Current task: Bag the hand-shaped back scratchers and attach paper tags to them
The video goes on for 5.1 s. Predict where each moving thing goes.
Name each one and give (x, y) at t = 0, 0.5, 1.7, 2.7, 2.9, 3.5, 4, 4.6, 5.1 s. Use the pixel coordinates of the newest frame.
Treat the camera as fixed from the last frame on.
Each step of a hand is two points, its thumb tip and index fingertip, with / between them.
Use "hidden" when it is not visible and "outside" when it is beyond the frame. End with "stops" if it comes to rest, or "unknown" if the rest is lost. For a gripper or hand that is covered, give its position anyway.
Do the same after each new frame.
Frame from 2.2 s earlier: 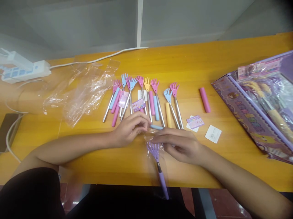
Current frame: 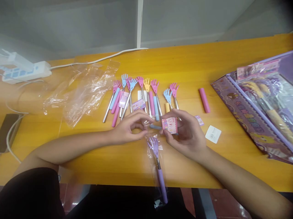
pink printed paper tag: (169, 125) (171, 123) (158, 126) (162, 123) (163, 122) (166, 121) (164, 122) (160, 124) (154, 129)
left hand: (148, 133)/(155, 123) (149, 134)/(158, 124) (147, 131)/(157, 123) (147, 131)/(157, 122) (147, 129)/(156, 122) (147, 128)/(156, 121) (147, 126)/(155, 119) (146, 126)/(155, 119) (147, 128)/(155, 120)
right hand: (164, 132)/(171, 111) (167, 129)/(180, 107) (165, 127)/(156, 121) (167, 125)/(168, 123) (168, 123)/(170, 121) (170, 123)/(172, 121) (168, 124)/(170, 122) (165, 124)/(167, 123) (162, 130)/(157, 128)

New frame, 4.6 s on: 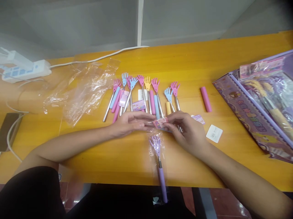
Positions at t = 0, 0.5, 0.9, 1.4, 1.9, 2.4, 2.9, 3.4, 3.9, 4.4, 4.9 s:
pink printed paper tag: (160, 123) (155, 128) (155, 130) (155, 130) (164, 118) (164, 117) (164, 117) stops
left hand: (147, 125)/(156, 119) (147, 127)/(155, 119) (147, 127)/(156, 119) (148, 126)/(156, 118) (147, 125)/(157, 119) (146, 122)/(157, 118) (146, 122)/(157, 118) (146, 121)/(155, 116) (145, 121)/(156, 117) (145, 121)/(155, 117) (148, 124)/(149, 117)
right hand: (165, 123)/(167, 122) (163, 129)/(157, 127) (163, 131)/(155, 128) (165, 129)/(156, 126) (172, 120)/(171, 118) (171, 120)/(172, 118) (171, 120)/(172, 119) (173, 119)/(173, 119) (173, 119)/(174, 118) (174, 118)/(175, 117) (170, 119)/(173, 119)

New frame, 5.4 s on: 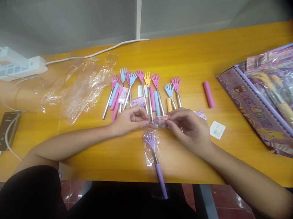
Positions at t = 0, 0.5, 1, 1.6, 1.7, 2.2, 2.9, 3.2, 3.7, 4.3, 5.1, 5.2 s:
pink printed paper tag: (161, 120) (159, 119) (159, 121) (158, 121) (158, 121) (157, 122) (151, 128) (152, 126) (151, 129) (152, 125) stops
left hand: (151, 124)/(146, 120) (151, 125)/(147, 121) (150, 125)/(147, 120) (150, 124)/(147, 121) (150, 124)/(147, 120) (150, 124)/(146, 119) (151, 124)/(148, 121) (152, 124)/(148, 120) (152, 122)/(149, 118) (150, 117)/(148, 115) (150, 116)/(151, 114) (150, 116)/(152, 114)
right hand: (168, 122)/(170, 121) (166, 121)/(168, 120) (167, 123)/(169, 122) (166, 124)/(168, 122) (167, 123)/(169, 122) (164, 125)/(165, 123) (161, 130)/(155, 128) (162, 129)/(156, 127) (160, 128)/(153, 126) (160, 123)/(155, 120) (158, 124)/(152, 123) (157, 125)/(152, 124)

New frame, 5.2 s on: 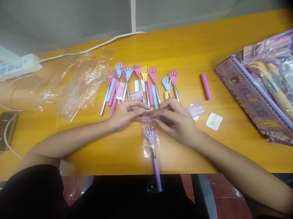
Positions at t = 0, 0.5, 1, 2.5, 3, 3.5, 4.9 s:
purple back scratcher in clear bag: (153, 153) (152, 154) (152, 156) (147, 155) (148, 154) (147, 155) (148, 158)
pink printed paper tag: (148, 119) (147, 120) (150, 121) (151, 119) (154, 119) (156, 119) (155, 122)
left hand: (147, 110)/(149, 109) (148, 113)/(150, 112) (145, 113)/(149, 102) (154, 126)/(155, 122) (152, 123)/(155, 123) (153, 124)/(155, 122) (14, 143)/outside
right hand: (155, 119)/(150, 118) (152, 126)/(144, 121) (157, 118)/(152, 112) (156, 126)/(156, 120) (155, 127)/(157, 125) (157, 125)/(159, 125) (158, 127)/(160, 126)

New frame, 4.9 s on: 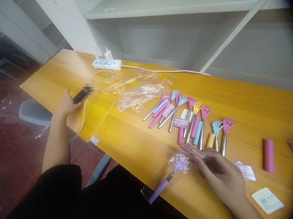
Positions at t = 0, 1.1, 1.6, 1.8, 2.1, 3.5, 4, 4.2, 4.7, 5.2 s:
purple back scratcher in clear bag: (170, 177) (189, 169) (183, 174) (182, 176) (181, 177) (184, 173) (224, 164) (219, 158) outside outside
pink printed paper tag: (193, 151) (208, 147) (208, 147) (209, 148) (208, 148) (205, 144) (243, 129) (208, 113) outside outside
right hand: (195, 157)/(196, 157) (208, 153)/(211, 151) (207, 152)/(211, 151) (207, 153)/(210, 151) (205, 155)/(210, 153) (211, 149)/(210, 148) (272, 142)/(255, 137) (235, 149)/(222, 140) outside unknown

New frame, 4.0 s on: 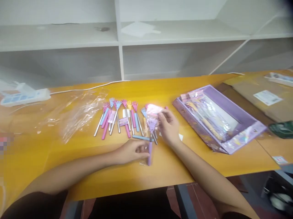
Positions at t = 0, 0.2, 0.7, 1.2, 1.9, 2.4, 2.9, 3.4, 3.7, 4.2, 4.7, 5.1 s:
purple back scratcher in clear bag: (151, 138) (145, 137) (202, 98) (201, 116) stops
pink printed paper tag: (154, 110) (135, 110) (192, 71) (192, 97) stops
blue back scratcher with metal shaft: (146, 119) (146, 119) (146, 119) (146, 119) (145, 122) (154, 124) (156, 119) (154, 122) (151, 125) (153, 124) stops
light blue handle sleeve: (141, 138) (141, 138) (141, 138) (141, 138) (141, 138) (150, 143) (145, 146) (139, 140) stops
left hand: (151, 155)/(148, 152) (150, 150)/(143, 153) (148, 158)/(148, 165) (147, 163)/(147, 168) (143, 156)/(146, 159) (142, 147)/(145, 146) (137, 149)/(143, 147) (134, 141)/(141, 143) (136, 143)/(141, 140) (136, 143)/(143, 140) (137, 144)/(141, 145) (135, 141)/(139, 144)
right hand: (159, 113)/(157, 113) (148, 127)/(146, 123) (201, 105)/(198, 112) unknown

